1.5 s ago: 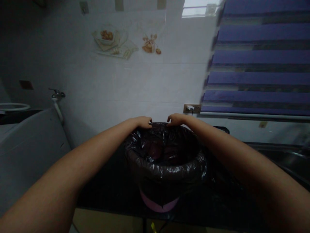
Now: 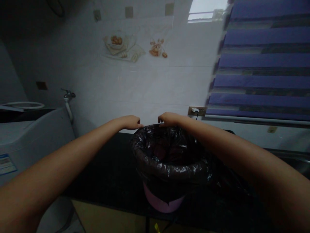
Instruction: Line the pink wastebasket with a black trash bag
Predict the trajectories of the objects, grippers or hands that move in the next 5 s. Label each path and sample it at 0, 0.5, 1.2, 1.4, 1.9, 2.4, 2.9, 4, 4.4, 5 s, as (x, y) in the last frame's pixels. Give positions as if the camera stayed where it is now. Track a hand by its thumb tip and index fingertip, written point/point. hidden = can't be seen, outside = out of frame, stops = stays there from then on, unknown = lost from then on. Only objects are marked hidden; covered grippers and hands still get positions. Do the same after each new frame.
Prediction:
left hand: (144, 127)/(139, 127) (142, 133)/(132, 138) (139, 133)/(130, 140) (135, 133)/(129, 138) (134, 144)/(132, 146) (133, 147)/(132, 149) (130, 150)/(131, 137) (136, 162)/(130, 138) (123, 135)/(130, 126) (134, 131)/(141, 127)
right hand: (160, 127)/(159, 122) (149, 129)/(144, 127) (149, 129)/(144, 123) (147, 129)/(141, 124) (143, 136)/(138, 132) (143, 136)/(137, 129) (146, 144)/(144, 144) (152, 155)/(149, 158) (147, 138)/(145, 140) (146, 140)/(142, 139)

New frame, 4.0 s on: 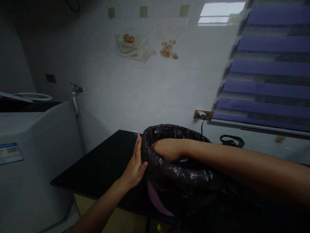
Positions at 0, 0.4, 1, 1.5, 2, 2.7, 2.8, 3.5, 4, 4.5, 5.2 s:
left hand: (146, 162)/(140, 138) (132, 133)/(138, 124) (143, 130)/(149, 127) (141, 131)/(146, 126) (146, 125)/(155, 126) (139, 125)/(148, 125) (134, 128)/(143, 125) (148, 163)/(142, 142) (145, 163)/(141, 141) (175, 176)/(174, 162) (171, 179)/(177, 158)
right hand: (161, 156)/(157, 159) (155, 138)/(153, 140) (154, 140)/(149, 139) (155, 141)/(151, 142) (158, 136)/(155, 139) (157, 138)/(156, 141) (156, 141)/(155, 144) (157, 156)/(156, 159) (166, 150)/(165, 153) (191, 181)/(186, 172) (195, 186)/(186, 165)

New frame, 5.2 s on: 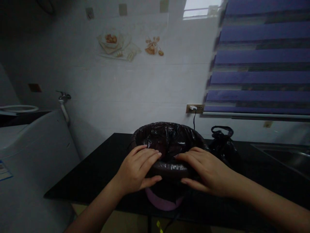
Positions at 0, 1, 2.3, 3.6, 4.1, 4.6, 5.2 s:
pink wastebasket: (168, 168) (168, 167) (169, 168) (169, 167) (172, 161) (177, 160) (181, 164)
black trash bag: (169, 153) (171, 152) (170, 153) (170, 154) (172, 153) (177, 157) (181, 163)
left hand: (159, 175)/(163, 154) (154, 173)/(153, 156) (128, 135)/(129, 136) (139, 139)/(137, 143) (138, 143)/(136, 142) (142, 147)/(139, 146) (142, 153)/(140, 156)
right hand: (182, 179)/(174, 159) (199, 171)/(194, 159) (205, 133)/(203, 133) (200, 137)/(205, 143) (206, 141)/(211, 146) (214, 146)/(214, 147) (221, 153)/(219, 151)

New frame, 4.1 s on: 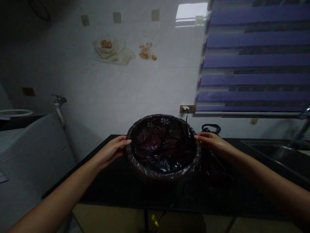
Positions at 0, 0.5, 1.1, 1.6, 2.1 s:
pink wastebasket: (163, 155) (168, 154) (171, 157) (175, 169) (185, 175)
black trash bag: (163, 148) (168, 151) (170, 156) (173, 170) (184, 176)
left hand: (132, 140)/(131, 140) (136, 144)/(134, 143) (135, 149)/(134, 152) (135, 163)/(135, 164) (142, 175)/(142, 172)
right hand: (193, 136)/(198, 141) (198, 140)/(200, 141) (204, 146)/(204, 145) unknown

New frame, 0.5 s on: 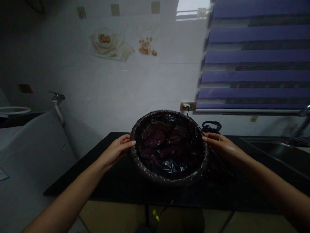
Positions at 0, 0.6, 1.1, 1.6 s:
pink wastebasket: (169, 151) (172, 154) (177, 166) (186, 172)
black trash bag: (169, 148) (172, 153) (175, 167) (186, 173)
left hand: (137, 141)/(135, 140) (137, 146)/(135, 149) (137, 160)/(137, 161) (144, 172)/(144, 169)
right hand: (200, 138)/(202, 138) (206, 143)/(206, 142) unknown

